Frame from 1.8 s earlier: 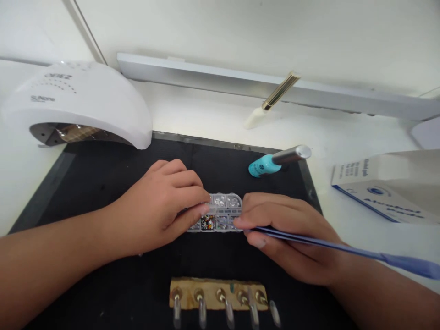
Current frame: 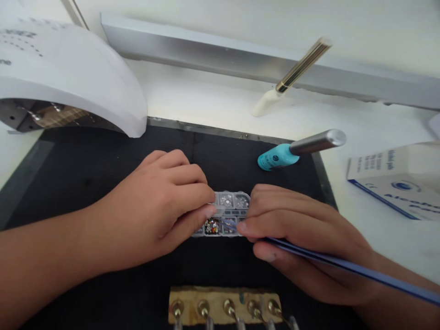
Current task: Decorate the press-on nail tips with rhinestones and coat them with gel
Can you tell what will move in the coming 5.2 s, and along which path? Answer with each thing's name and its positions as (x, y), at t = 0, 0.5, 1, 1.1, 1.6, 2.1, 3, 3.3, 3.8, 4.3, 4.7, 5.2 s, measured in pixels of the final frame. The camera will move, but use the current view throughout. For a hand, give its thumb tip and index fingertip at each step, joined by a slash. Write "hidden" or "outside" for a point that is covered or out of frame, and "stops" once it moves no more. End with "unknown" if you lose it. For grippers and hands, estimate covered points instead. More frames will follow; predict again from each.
purple tweezers: (337, 262) (338, 261) (362, 268) (392, 285) hidden hidden hidden hidden hidden hidden hidden hidden
left hand: (214, 203)/(209, 208) (213, 204)/(210, 208) (211, 203)/(212, 206) (212, 204)/(211, 205) (212, 218)/(217, 204) outside outside outside outside outside outside outside
right hand: (252, 249)/(241, 237) (251, 247)/(240, 238) (270, 259)/(255, 250) (275, 264)/(263, 261) unknown

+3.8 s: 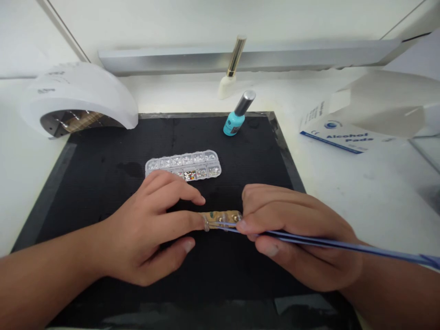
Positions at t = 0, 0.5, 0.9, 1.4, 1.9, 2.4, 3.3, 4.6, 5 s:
purple tweezers: (323, 242) (325, 243) (325, 242) (321, 239) (321, 235) (321, 227) (329, 199) (324, 224) (323, 224)
left hand: (186, 234)/(207, 227) (186, 234)/(208, 227) (186, 233)/(208, 227) (184, 236)/(202, 236) (184, 238)/(203, 236) (186, 235)/(206, 234) (185, 240)/(205, 237) (185, 233)/(207, 228) (185, 233)/(209, 227)
right hand: (258, 245)/(240, 240) (254, 239)/(239, 238) (252, 236)/(239, 236) (252, 243)/(239, 242) (253, 240)/(239, 239) (262, 233)/(244, 234) (270, 205)/(254, 202) (251, 233)/(242, 238) (250, 234)/(239, 238)

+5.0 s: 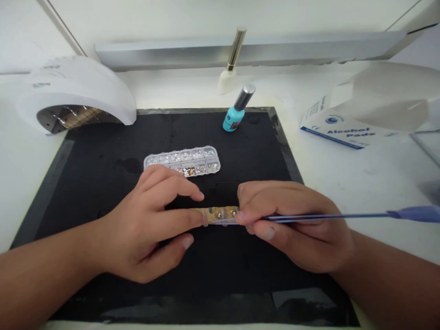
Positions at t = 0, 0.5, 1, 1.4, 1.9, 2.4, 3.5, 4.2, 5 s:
purple tweezers: (323, 216) (324, 216) (325, 218) (326, 219) (323, 219) (321, 217) (310, 208) (313, 209) (330, 194)
left hand: (184, 228)/(208, 222) (185, 228)/(209, 222) (185, 227)/(208, 223) (184, 227)/(207, 221) (185, 227)/(208, 223) (184, 226)/(207, 222) (185, 224)/(206, 222) (184, 225)/(201, 222) (187, 224)/(187, 217)
right hand: (249, 228)/(238, 232) (250, 226)/(239, 229) (248, 226)/(239, 231) (249, 228)/(240, 233) (252, 228)/(242, 232) (250, 229)/(239, 230) (259, 221)/(242, 218) (258, 221)/(239, 220) (272, 203)/(251, 197)

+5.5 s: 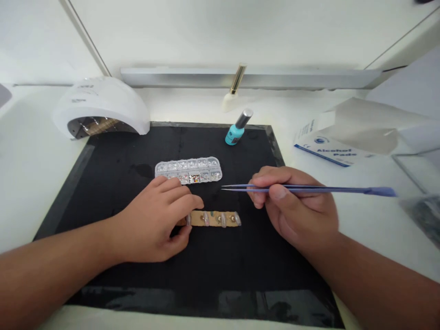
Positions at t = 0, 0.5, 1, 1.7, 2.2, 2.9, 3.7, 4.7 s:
purple tweezers: (309, 190) (316, 185) hidden (259, 155) (245, 158) (242, 166) (240, 165) hidden
left hand: (186, 218)/(199, 211) (181, 212)/(186, 194) (190, 180)/(201, 168) (194, 163)/(200, 166) (194, 161)/(200, 167) (194, 162)/(200, 168) (195, 162)/(200, 169) (193, 169)/(202, 165)
right hand: (269, 185)/(256, 183) (272, 174)/(258, 169) unknown

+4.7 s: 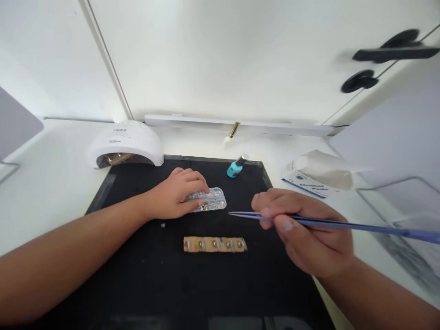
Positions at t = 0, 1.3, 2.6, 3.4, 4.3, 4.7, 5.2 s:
purple tweezers: (333, 225) (299, 247) (294, 230) (296, 234) (297, 241) (294, 249) (288, 248)
wooden strip with nail tip stands: (120, 159) (120, 159) (118, 156) (85, 188) (43, 217) stops
left hand: (202, 200)/(208, 197) (199, 249)/(211, 235) (128, 171)/(125, 161) (82, 211)/(82, 199) (122, 230)/(125, 223) (189, 196)/(189, 195) (203, 245)/(210, 240)
right hand: (275, 217)/(261, 218) (260, 241)/(252, 247) (259, 222)/(250, 232) (260, 227)/(246, 232) (260, 232)/(247, 228) (260, 241)/(246, 243) (248, 242)/(239, 249)

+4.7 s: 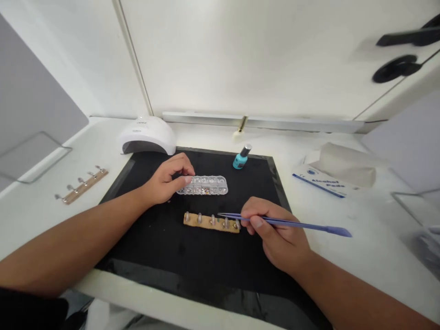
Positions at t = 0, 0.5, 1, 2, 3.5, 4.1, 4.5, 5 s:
purple tweezers: (285, 224) (276, 219) (277, 219) (278, 219) (284, 206) stops
left hand: (193, 175)/(194, 176) (201, 215)/(208, 212) (203, 223)/(209, 220) (204, 224)/(214, 221) (204, 225)/(213, 222) (204, 225)/(214, 221) stops
right hand: (252, 214)/(241, 219) (242, 216)/(232, 219) (240, 217)/(232, 219) (240, 217)/(234, 220) (255, 206)/(246, 208) stops

